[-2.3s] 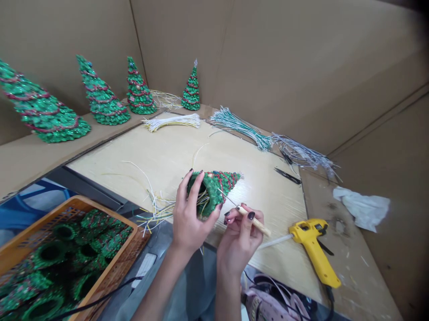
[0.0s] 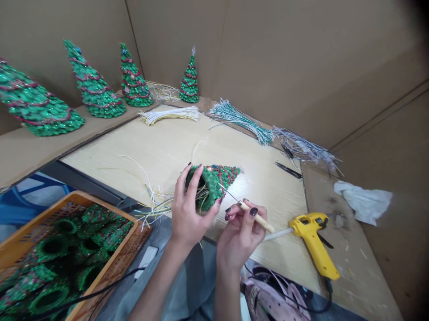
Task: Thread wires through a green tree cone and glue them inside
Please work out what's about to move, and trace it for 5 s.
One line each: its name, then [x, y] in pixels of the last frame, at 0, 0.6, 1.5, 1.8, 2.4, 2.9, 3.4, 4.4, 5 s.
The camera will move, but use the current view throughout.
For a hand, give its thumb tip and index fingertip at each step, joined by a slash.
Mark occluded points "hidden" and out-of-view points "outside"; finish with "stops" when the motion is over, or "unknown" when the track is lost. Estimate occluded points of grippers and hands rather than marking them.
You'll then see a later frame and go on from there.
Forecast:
wooden-handled awl: [249, 210] [248, 210] [250, 211] [249, 218] [273, 214] [261, 215] [254, 220] [252, 216] [251, 218]
right hand: [253, 208]/[245, 206] [252, 207]/[245, 205] [251, 208]/[245, 208] [246, 212]/[242, 210] [269, 209]/[269, 202] [261, 208]/[259, 209] [254, 215]/[252, 215] stops

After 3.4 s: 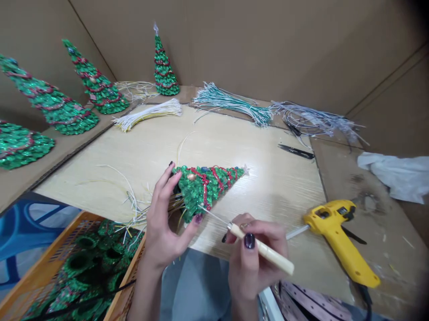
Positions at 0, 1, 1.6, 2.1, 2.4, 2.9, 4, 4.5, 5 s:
wooden-handled awl: [248, 241] [245, 234] [245, 236] [242, 234] [241, 235] [241, 235] [236, 242] stops
right hand: [247, 233]/[244, 233] [244, 228]/[243, 232] [244, 229]/[245, 234] [242, 232]/[241, 232] [242, 234]/[240, 234] [240, 234]/[240, 233] [234, 245]/[236, 238] stops

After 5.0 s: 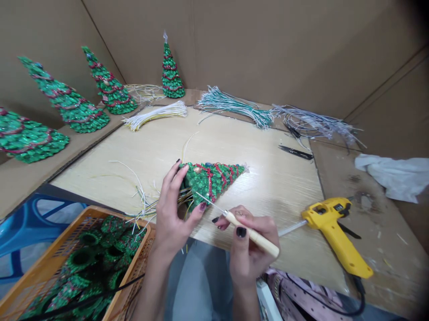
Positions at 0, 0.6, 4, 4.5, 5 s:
wooden-handled awl: [239, 226] [238, 225] [234, 215] [238, 216] [236, 219]
right hand: [238, 229]/[239, 221] [241, 227]/[240, 220] [235, 231]/[231, 206] [241, 221]/[240, 212] [238, 220]/[236, 211]

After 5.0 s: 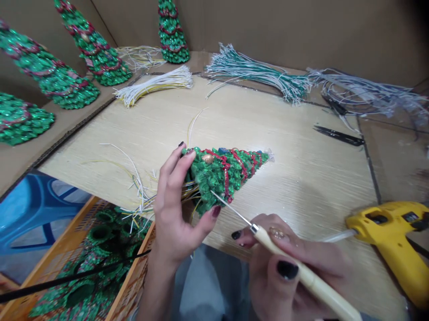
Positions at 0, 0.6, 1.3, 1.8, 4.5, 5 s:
green tree cone with threaded wires: [221, 171] [224, 179] [216, 181] [219, 172] [224, 169] [224, 168]
wooden-handled awl: [280, 255] [287, 266] [284, 265] [263, 258] hidden hidden
left hand: [223, 208]/[192, 152] [216, 205]/[192, 159] [217, 206]/[191, 161] [218, 201]/[188, 156] [225, 204]/[190, 154] [226, 202]/[190, 152]
right hand: [284, 258]/[281, 240] [286, 257]/[285, 253] [279, 255]/[281, 248] [259, 245]/[250, 243] unknown

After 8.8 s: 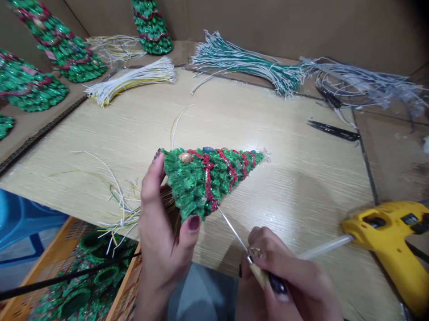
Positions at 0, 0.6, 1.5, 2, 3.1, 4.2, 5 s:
green tree cone with threaded wires: [204, 175] [203, 173] [209, 176] [209, 175] [208, 179] [209, 194] [206, 204]
wooden-handled awl: hidden [268, 263] [267, 237] [272, 236] [268, 250] [306, 219] [294, 188]
left hand: [200, 213]/[158, 155] [197, 207]/[154, 152] [196, 206]/[157, 154] [196, 208]/[157, 154] [191, 206]/[156, 155] [189, 225]/[162, 163] [63, 248]/[119, 179]

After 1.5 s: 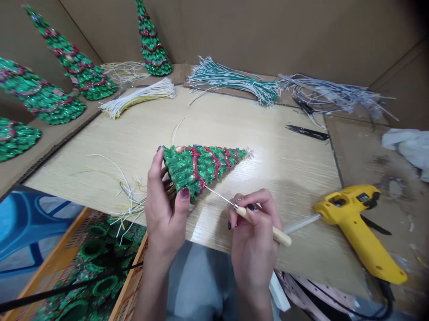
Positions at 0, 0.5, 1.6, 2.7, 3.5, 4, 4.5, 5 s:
green tree cone with threaded wires: [200, 166] [199, 165] [199, 168] [199, 178] [198, 187] [198, 187] [198, 187] [203, 178]
wooden-handled awl: [250, 217] [253, 216] [249, 226] [283, 203] [275, 179] stops
left hand: [189, 187]/[161, 150] [189, 187]/[161, 149] [185, 186]/[160, 150] [184, 199]/[165, 157] [98, 210]/[133, 168] outside [112, 221]/[123, 194] [205, 211]/[186, 163]
right hand: [246, 207]/[243, 210] [250, 208]/[245, 210] [242, 215]/[239, 221] [278, 214]/[282, 209] [252, 263]/[245, 242] unknown

